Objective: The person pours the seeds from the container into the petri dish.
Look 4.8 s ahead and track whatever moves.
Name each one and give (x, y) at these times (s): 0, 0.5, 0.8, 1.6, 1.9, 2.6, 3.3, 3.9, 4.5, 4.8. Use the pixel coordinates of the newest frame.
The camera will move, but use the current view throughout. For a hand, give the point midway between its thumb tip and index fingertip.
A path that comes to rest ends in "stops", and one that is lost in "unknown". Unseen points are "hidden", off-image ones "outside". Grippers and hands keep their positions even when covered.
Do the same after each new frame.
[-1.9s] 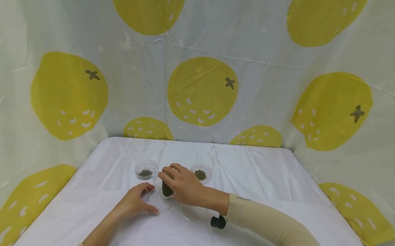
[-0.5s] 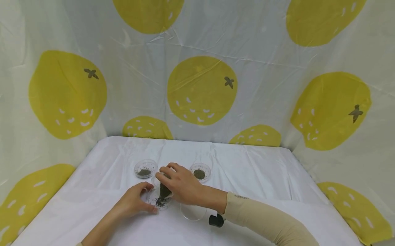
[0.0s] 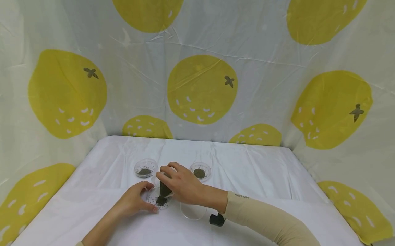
clear plastic seed container: (165, 184) (165, 185) (164, 185) (164, 185) (164, 185) (166, 182) (172, 172) (176, 171) (193, 164) (211, 163)
right hand: (168, 184) (167, 185) (167, 186) (166, 185) (166, 185) (169, 181) (178, 171) (183, 166) (199, 160) (218, 159)

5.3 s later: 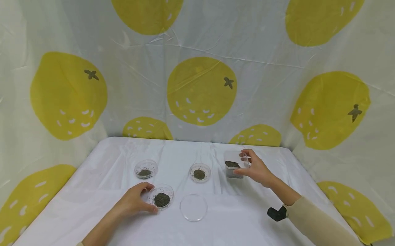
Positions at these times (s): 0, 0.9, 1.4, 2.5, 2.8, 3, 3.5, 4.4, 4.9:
clear plastic seed container: (235, 165) (249, 173) stops
clear petri dish lid: (194, 208) (194, 208) (194, 208) (194, 208) (194, 208) (194, 208) (194, 208) (193, 204) (186, 198)
right hand: (242, 161) (257, 169) (257, 167) (239, 161) (223, 172) (216, 182) (206, 197) (199, 204) (194, 197)

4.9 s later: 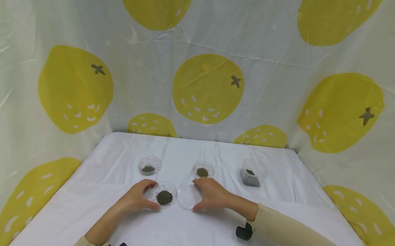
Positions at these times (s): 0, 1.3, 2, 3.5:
clear petri dish lid: (189, 196) (175, 186) (165, 192) (164, 194)
right hand: (197, 196) (173, 185) (166, 190) (168, 194)

